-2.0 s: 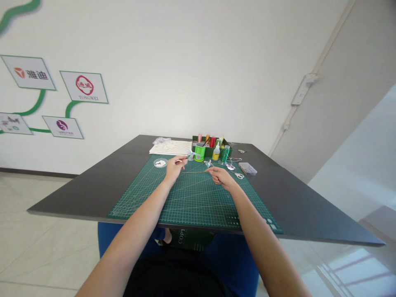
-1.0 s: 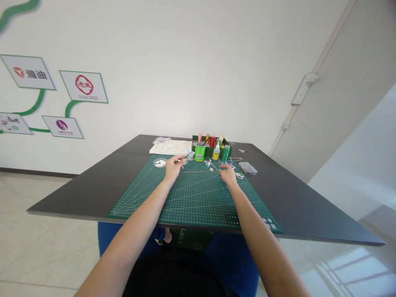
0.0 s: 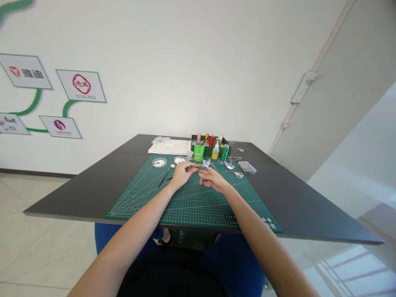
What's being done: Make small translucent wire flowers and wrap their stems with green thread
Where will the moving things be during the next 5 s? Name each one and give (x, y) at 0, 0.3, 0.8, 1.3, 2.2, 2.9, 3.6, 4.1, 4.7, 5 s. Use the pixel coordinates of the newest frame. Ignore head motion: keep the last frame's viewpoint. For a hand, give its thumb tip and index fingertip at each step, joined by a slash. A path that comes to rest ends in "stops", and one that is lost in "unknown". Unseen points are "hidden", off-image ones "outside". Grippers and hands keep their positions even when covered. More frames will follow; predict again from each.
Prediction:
translucent wire flower on a dark stem wrapped with green thread: (196, 167) (194, 166) (191, 168) (190, 169) (193, 175) (198, 181) (199, 180) (199, 178) (198, 173) (196, 169)
left hand: (197, 169)/(199, 167) (196, 168)/(198, 166) (195, 167)/(195, 167) (193, 169)/(193, 170) (195, 178)/(196, 177) (200, 185)/(200, 184) (203, 184)/(202, 183) (203, 182)/(201, 181) (201, 176)/(200, 176) (200, 172)/(198, 172)
right hand: (199, 176)/(197, 168) (200, 173)/(195, 170) (200, 175)/(194, 174) (200, 177)/(195, 177) (203, 171)/(198, 171) (205, 169)/(201, 169) (205, 169)/(202, 169) (205, 171)/(201, 172) (205, 175)/(201, 174) (204, 175)/(200, 175)

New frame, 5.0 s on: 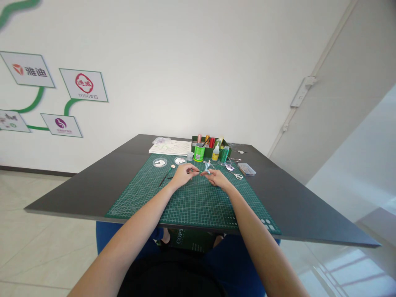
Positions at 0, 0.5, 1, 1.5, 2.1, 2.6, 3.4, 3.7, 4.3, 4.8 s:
translucent wire flower on a dark stem wrapped with green thread: (196, 170) (195, 167) (194, 167) (194, 166) (192, 164) (191, 164) (192, 165) (192, 164) (190, 165) (189, 167)
left hand: (200, 173)/(198, 173) (197, 170)/(198, 167) (195, 169)/(197, 168) (195, 168)/(196, 167) (194, 167)/(195, 165) (194, 166)/(194, 164) (194, 167)/(195, 166) (194, 168)/(195, 166) (192, 167)/(193, 165) (191, 168)/(193, 167)
right hand: (204, 176)/(200, 176) (203, 176)/(199, 176) (203, 176)/(199, 176) (205, 175)/(202, 175) (211, 175)/(209, 174) (216, 169)/(215, 166) (200, 173)/(195, 170) (200, 174)/(196, 172) (200, 176)/(195, 174) (199, 178)/(194, 176)

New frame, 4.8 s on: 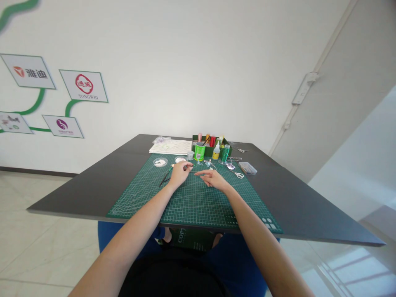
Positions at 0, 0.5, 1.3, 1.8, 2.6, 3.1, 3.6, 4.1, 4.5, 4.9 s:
translucent wire flower on a dark stem wrapped with green thread: (189, 166) (191, 169) (191, 165) (193, 178) (195, 200) (197, 202) (187, 193) (190, 186) (187, 174) (192, 170)
left hand: (191, 168)/(194, 166) (190, 169)/(194, 168) (192, 166)/(195, 165) (193, 179)/(200, 177) (196, 204)/(204, 200) (197, 206)/(206, 203) (190, 196)/(197, 194) (192, 187)/(200, 185) (189, 177)/(195, 175) (194, 173)/(200, 171)
right hand: (200, 178)/(195, 176) (199, 178)/(194, 176) (201, 172)/(196, 173) (205, 193)/(196, 193) (219, 204)/(200, 203) (223, 188)/(201, 189) (210, 188)/(195, 190) (210, 205)/(197, 203) (207, 198)/(197, 198) (225, 189)/(218, 188)

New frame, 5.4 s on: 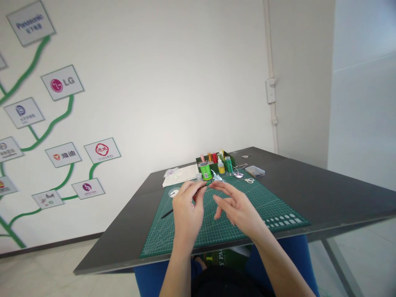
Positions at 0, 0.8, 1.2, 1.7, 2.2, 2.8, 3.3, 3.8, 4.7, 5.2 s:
translucent wire flower on a dark stem wrapped with green thread: (201, 186) (195, 185) (195, 188) (197, 190) (203, 196) (204, 195) (200, 190) (197, 189) (193, 187) (197, 189)
left hand: (203, 187)/(209, 184) (196, 187)/(202, 183) (196, 188)/(201, 187) (198, 191)/(203, 189) (204, 196)/(211, 196) (208, 195)/(214, 196) (202, 190)/(208, 188) (199, 189)/(204, 186) (193, 188)/(199, 184) (197, 190)/(203, 186)
right hand: (214, 196)/(209, 185) (214, 196)/(207, 197) (215, 197)/(209, 200) (213, 192)/(209, 199) (211, 177)/(211, 187) (202, 177)/(205, 183) (210, 191)/(210, 197) (212, 197)/(211, 204) (222, 200)/(220, 207) (220, 196)/(217, 187)

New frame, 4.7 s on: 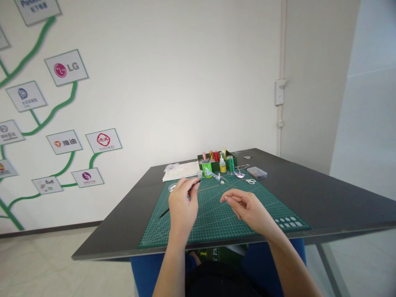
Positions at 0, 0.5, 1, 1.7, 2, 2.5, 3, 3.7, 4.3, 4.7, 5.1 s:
translucent wire flower on a dark stem wrapped with green thread: (196, 182) (200, 185) (202, 186) (202, 190) (207, 195) (215, 202) (213, 197) (204, 188) (202, 187) stops
left hand: (196, 184)/(202, 180) (200, 186)/(206, 183) (202, 187)/(208, 183) (203, 190)/(209, 188) (210, 195)/(216, 195) (219, 202)/(226, 203) (216, 198)/(222, 199) (206, 189)/(212, 185) (204, 188)/(210, 185) stops
right hand: (224, 197)/(221, 204) (224, 193)/(220, 184) (215, 197)/(208, 194) (226, 194)/(217, 197) (225, 179)/(217, 188) (218, 174)/(217, 184) (217, 184)/(216, 190) (221, 199)/(216, 204) (222, 201)/(217, 206) (224, 202)/(218, 205) (225, 199)/(220, 199)

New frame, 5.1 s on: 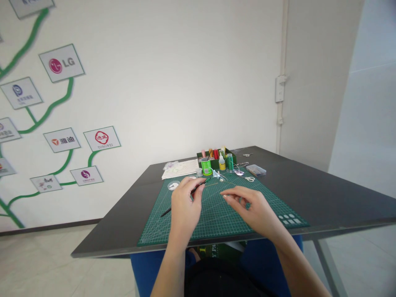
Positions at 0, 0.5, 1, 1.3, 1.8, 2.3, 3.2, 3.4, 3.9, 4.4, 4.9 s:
translucent wire flower on a dark stem wrapped with green thread: (200, 183) (201, 184) (203, 186) (206, 190) (209, 194) (210, 195) (209, 194) (208, 192) (202, 186) (204, 187) (205, 187)
left hand: (201, 185)/(208, 181) (202, 185)/(208, 181) (204, 187)/(210, 185) (207, 191)/(213, 191) (211, 194)/(218, 195) (212, 195)/(218, 196) (212, 193)/(217, 194) (211, 192)/(215, 192) (205, 188)/(207, 180) (205, 187)/(212, 183) (206, 188)/(214, 182)
right hand: (225, 197)/(220, 197) (210, 198)/(205, 192) (222, 193)/(216, 194) (223, 184)/(215, 187) (216, 176)/(213, 182) (211, 175)/(211, 183) (209, 181)/(213, 186) (211, 181)/(214, 186) (213, 184)/(214, 189) (216, 190)/(215, 196) (216, 193)/(212, 182)

